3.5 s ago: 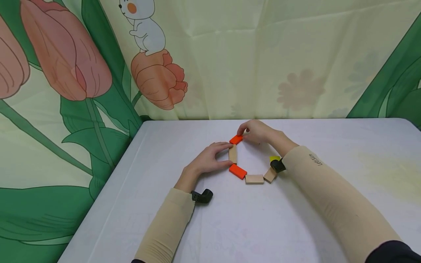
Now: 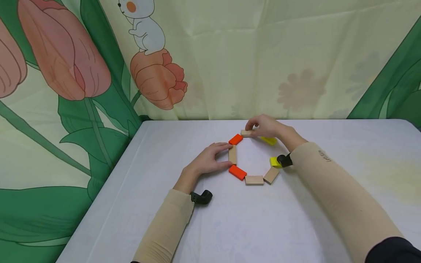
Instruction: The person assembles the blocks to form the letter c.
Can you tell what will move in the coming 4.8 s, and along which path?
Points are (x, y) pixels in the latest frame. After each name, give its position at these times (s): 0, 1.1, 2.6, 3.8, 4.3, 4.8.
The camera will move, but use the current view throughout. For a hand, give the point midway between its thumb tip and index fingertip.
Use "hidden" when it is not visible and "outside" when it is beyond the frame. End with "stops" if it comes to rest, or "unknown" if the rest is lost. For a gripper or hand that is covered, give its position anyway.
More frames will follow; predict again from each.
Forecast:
right hand: (251, 133) (251, 134) (274, 136) (274, 141) (273, 141) (270, 140)

